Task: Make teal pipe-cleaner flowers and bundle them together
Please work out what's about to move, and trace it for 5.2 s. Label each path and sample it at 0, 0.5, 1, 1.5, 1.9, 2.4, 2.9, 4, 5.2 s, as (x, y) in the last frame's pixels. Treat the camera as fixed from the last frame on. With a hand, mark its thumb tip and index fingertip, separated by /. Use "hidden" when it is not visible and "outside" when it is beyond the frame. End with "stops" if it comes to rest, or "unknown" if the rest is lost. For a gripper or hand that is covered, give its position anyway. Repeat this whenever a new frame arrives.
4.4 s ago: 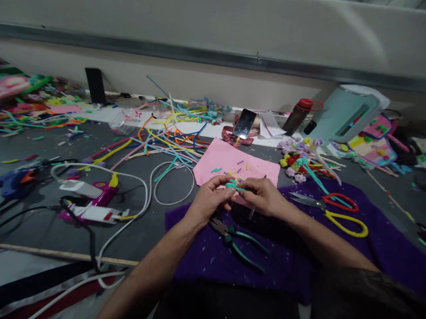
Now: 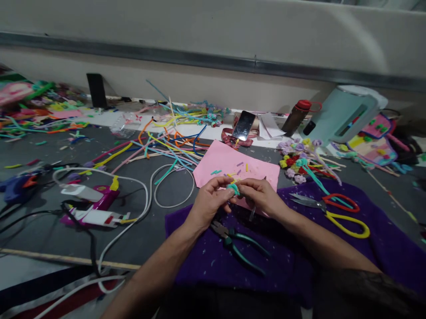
teal pipe-cleaner flower: (234, 189) (235, 176) (225, 181) (222, 180) (222, 180) (227, 183) (224, 184) (221, 185) (219, 186)
left hand: (235, 191)/(233, 183) (229, 186)/(229, 179) (231, 188)/(228, 188) (230, 186)/(229, 189) (229, 185)/(227, 190) (233, 192)/(227, 197) (233, 192)/(229, 193) (230, 195)/(226, 189) (234, 195)/(230, 188)
right hand: (239, 188)/(236, 192) (242, 184)/(241, 185) (233, 193)/(234, 193) (232, 194)/(230, 199) (230, 196)/(229, 203) (229, 200)/(228, 211) (228, 205)/(230, 211) (228, 218)/(229, 213) (231, 206)/(231, 213)

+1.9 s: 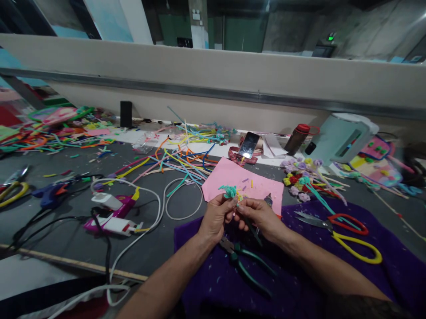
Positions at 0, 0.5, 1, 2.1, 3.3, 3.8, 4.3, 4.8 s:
left hand: (238, 198)/(235, 203) (241, 205)/(235, 209) (241, 204)/(237, 205) (239, 207)/(235, 201) (242, 207)/(238, 201) (236, 200)/(234, 199) stops
right hand: (238, 208)/(237, 215) (237, 212)/(236, 223) (237, 216)/(238, 223) (237, 229)/(237, 225) (239, 217)/(239, 225) (241, 209)/(240, 219) (239, 213)/(239, 224) (243, 210)/(238, 220)

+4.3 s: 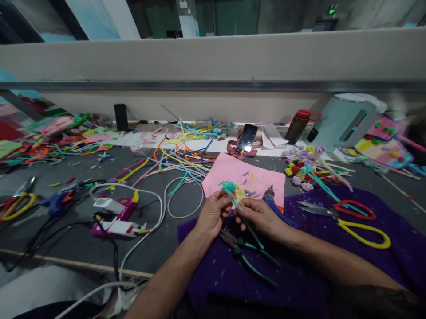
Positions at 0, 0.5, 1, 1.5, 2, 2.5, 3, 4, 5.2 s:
teal pipe-cleaner flower: (230, 189) (234, 185) (230, 187) (226, 187) (233, 178) (239, 169) (237, 172) (223, 180) (223, 185)
left hand: (234, 196)/(231, 198) (234, 194)/(238, 202) (233, 192)/(235, 199) (232, 193)/(230, 197) (231, 192)/(232, 202) (220, 186)/(223, 199) (235, 198)/(239, 197) (227, 189)/(226, 189) (227, 198)/(228, 194)
right hand: (237, 209)/(239, 219) (241, 206)/(237, 215) (240, 207)/(236, 216) (237, 211)/(239, 218) (246, 197)/(240, 203) (253, 189)/(247, 194) (251, 191)/(245, 198) unknown

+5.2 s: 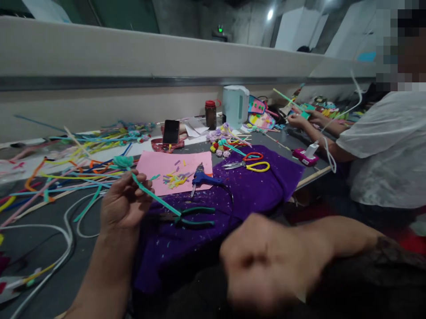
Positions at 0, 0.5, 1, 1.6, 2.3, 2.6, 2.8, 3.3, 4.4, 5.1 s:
teal pipe-cleaner flower: (125, 165) (142, 164) (142, 165) (147, 165) (149, 165) (149, 165) (149, 165) (142, 165) (164, 216) (183, 227)
red and yellow handled scissors: (245, 165) (245, 165) (245, 165) (245, 165) (246, 164) (247, 166) (247, 165) (243, 165) (243, 216) (229, 245)
left hand: (136, 175)/(136, 172) (149, 173)/(151, 172) (150, 176)/(149, 173) (154, 175)/(155, 174) (155, 175)/(156, 174) (156, 176)/(156, 175) (156, 176)/(156, 175) (151, 176)/(151, 173) (173, 229)/(179, 228) (194, 235)/(200, 233)
right hand: (235, 300)/(256, 280) (257, 164)/(260, 169) (235, 170)/(236, 175) (263, 156)/(261, 155) (258, 166)/(257, 166) (257, 168)/(259, 168) (258, 169)/(259, 169) (249, 172)/(246, 159) (241, 237)/(232, 202) (228, 266)/(222, 225)

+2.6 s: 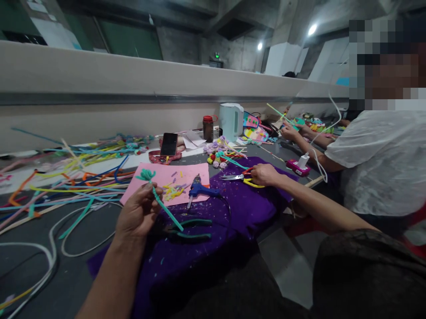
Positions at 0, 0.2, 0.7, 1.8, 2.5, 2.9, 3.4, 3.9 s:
teal pipe-cleaner flower: (148, 177) (148, 177) (141, 176) (162, 227) (181, 238) (184, 236) (187, 237) (186, 238)
red and yellow handled scissors: (244, 177) (243, 177) (240, 176) (241, 226) (227, 259) (221, 254) stops
left hand: (154, 188)/(154, 186) (154, 188)/(155, 187) (150, 188)/(150, 185) (171, 240)/(176, 239) (192, 247)/(198, 245) (194, 242)/(198, 244) (198, 242)/(202, 247) (198, 244)/(202, 247)
right hand: (253, 179)/(255, 179) (254, 181)/(255, 181) (245, 183)/(242, 170) (239, 249)/(230, 212) (226, 282)/(220, 236) (228, 268)/(219, 235) (226, 263)/(218, 233) (226, 263)/(217, 234)

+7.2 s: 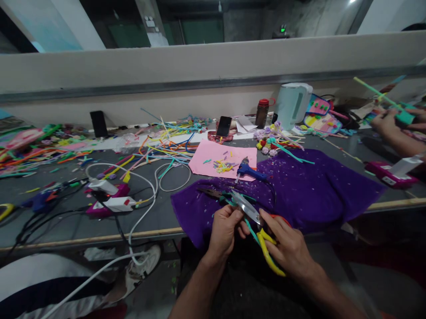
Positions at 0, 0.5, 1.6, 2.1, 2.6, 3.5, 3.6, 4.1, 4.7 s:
red and yellow handled scissors: (262, 226) (271, 226) (261, 228) (262, 227) (262, 227) (255, 206) (255, 204) (262, 208) (257, 228)
left hand: (245, 208)/(246, 214) (242, 207)/(242, 213) (241, 208)/(242, 214) (241, 209)/(240, 216) (240, 208)/(240, 216) (243, 205)/(242, 210) (243, 204)/(243, 209) (239, 203)/(239, 205) (237, 205)/(237, 209)
right hand: (267, 238)/(262, 212) (269, 239)/(268, 211) (264, 241)/(260, 215) (264, 240)/(261, 215) (264, 240)/(261, 214) (243, 223)/(249, 198) (245, 220)/(250, 197) (255, 220)/(254, 201) (256, 243)/(256, 215)

